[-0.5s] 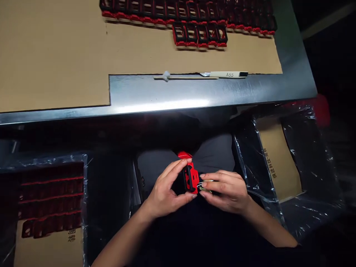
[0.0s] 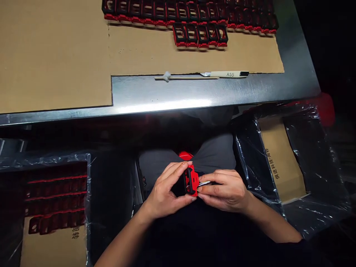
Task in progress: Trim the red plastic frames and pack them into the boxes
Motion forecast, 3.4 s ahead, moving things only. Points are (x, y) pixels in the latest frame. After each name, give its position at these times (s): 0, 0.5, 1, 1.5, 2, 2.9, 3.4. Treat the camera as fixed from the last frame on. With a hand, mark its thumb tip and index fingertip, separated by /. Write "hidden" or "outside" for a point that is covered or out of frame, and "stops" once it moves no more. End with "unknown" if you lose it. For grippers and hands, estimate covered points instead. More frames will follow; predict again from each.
red and black plastic frame: (191, 180) (192, 180) (191, 181) (165, 178) (168, 184) (185, 191) (186, 191)
metal nail clipper with keys: (205, 184) (205, 185) (203, 188) (218, 122) (236, 82) stops
left hand: (195, 193)/(191, 162) (197, 193)/(193, 163) (197, 201)/(192, 163) (172, 199)/(166, 162) (180, 198)/(161, 167) (190, 198)/(181, 176) (190, 196)/(183, 177)
right hand: (200, 194)/(200, 193) (201, 194)/(200, 193) (201, 196)/(198, 196) (218, 127)/(221, 121) (201, 145)/(197, 140) (190, 187)/(186, 193) (192, 189)/(191, 195)

